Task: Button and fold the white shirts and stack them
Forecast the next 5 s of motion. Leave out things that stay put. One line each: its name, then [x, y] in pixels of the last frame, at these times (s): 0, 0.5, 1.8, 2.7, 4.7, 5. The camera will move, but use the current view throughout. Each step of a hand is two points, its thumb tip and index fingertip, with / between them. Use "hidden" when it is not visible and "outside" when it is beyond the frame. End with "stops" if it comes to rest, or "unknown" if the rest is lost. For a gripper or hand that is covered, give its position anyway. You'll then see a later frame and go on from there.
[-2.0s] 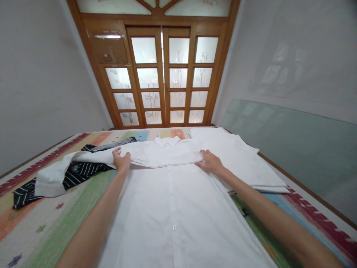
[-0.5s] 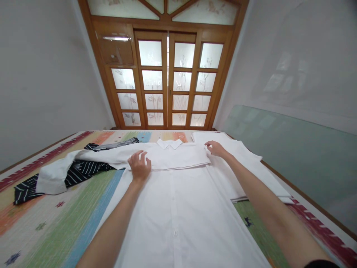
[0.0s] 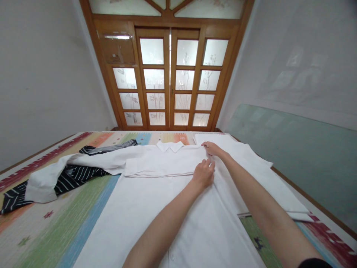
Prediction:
left hand: [211, 172]/[214, 166] [215, 173]/[214, 174] [209, 166]/[209, 165] [209, 170]/[211, 165] [221, 180]/[220, 171] [220, 179]/[220, 172]
right hand: [207, 147]/[201, 147] [206, 148]/[201, 146] [215, 175]/[216, 163] [213, 168]/[212, 168] [202, 146]/[204, 148] [203, 147]/[203, 147]

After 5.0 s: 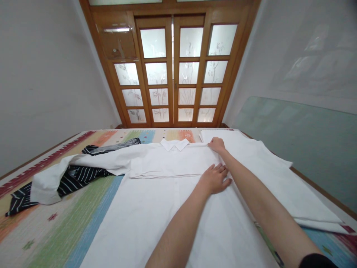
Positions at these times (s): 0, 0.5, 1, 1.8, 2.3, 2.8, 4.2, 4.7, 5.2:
left hand: [231, 180]/[230, 171] [217, 165]/[217, 167] [163, 155]/[161, 155] [145, 163]/[136, 170] [146, 184]/[133, 186] [143, 175]/[138, 183] [143, 168]/[139, 174] [143, 169]/[138, 175] [144, 165]/[139, 170]
right hand: [210, 144]/[211, 144] [209, 145]/[210, 145] [203, 156]/[208, 149] [201, 156]/[205, 149] [203, 158]/[202, 152] [211, 143]/[205, 140] [200, 159]/[202, 152] [217, 149]/[220, 150] [213, 151]/[216, 151]

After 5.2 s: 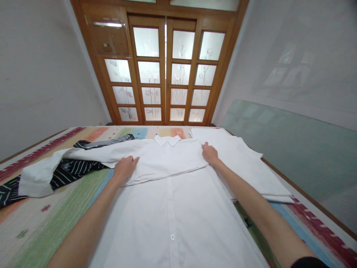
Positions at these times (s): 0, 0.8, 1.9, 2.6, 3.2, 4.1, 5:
left hand: [138, 158]/[133, 164] [136, 160]/[133, 164] [136, 161]/[133, 164] [136, 161]/[133, 164] [136, 161]/[133, 165] [131, 162]/[130, 157] [129, 162]/[128, 158]
right hand: [201, 146]/[204, 146] [208, 165]/[207, 152] [213, 161]/[211, 161] [209, 158]/[212, 163] [210, 158]/[213, 161] [195, 153]/[201, 147] [201, 143]/[202, 144]

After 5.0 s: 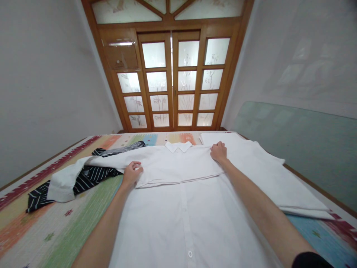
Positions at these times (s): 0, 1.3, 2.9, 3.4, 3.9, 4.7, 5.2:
left hand: [142, 169]/[140, 165] [141, 166]/[137, 168] [112, 129]/[116, 133] [181, 168]/[187, 162] [147, 168]/[149, 166] [146, 166]/[146, 164] [141, 170]/[143, 165]
right hand: [212, 148]/[213, 149] [208, 154]/[213, 150] [207, 156]/[212, 151] [209, 156]/[211, 151] [206, 156]/[205, 155] [221, 162]/[216, 162] [227, 182]/[216, 174]

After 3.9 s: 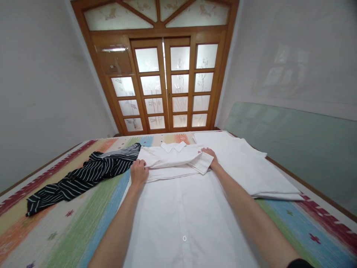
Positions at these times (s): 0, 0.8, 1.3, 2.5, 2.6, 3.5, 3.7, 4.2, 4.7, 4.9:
left hand: [144, 168]/[146, 166] [143, 166]/[143, 164] [139, 170]/[140, 166] [132, 173]/[137, 163] [132, 173]/[138, 164] [149, 153]/[149, 154] [146, 150]/[146, 152] [145, 152]/[144, 148] [139, 151]/[141, 149] [139, 150]/[140, 150]
right hand: [199, 154]/[199, 153] [211, 158]/[207, 158] [218, 176]/[207, 170] [220, 191]/[219, 197] [219, 190]/[217, 194] [205, 168]/[211, 172] [206, 162]/[208, 163] [205, 161]/[202, 157] [193, 169]/[192, 162] [193, 169]/[192, 162]

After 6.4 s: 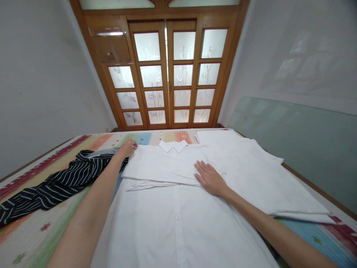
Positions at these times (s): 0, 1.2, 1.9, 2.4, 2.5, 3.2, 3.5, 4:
left hand: [136, 147]/[137, 147] [133, 160]/[132, 154] [146, 164]/[140, 157] [141, 166]/[138, 158] unknown
right hand: [195, 175]/[193, 165] [195, 175]/[194, 165] [195, 162]/[200, 155] [199, 157]/[204, 150] [200, 156]/[206, 150] [201, 154]/[203, 148] [198, 154]/[198, 148] [193, 155]/[190, 149]

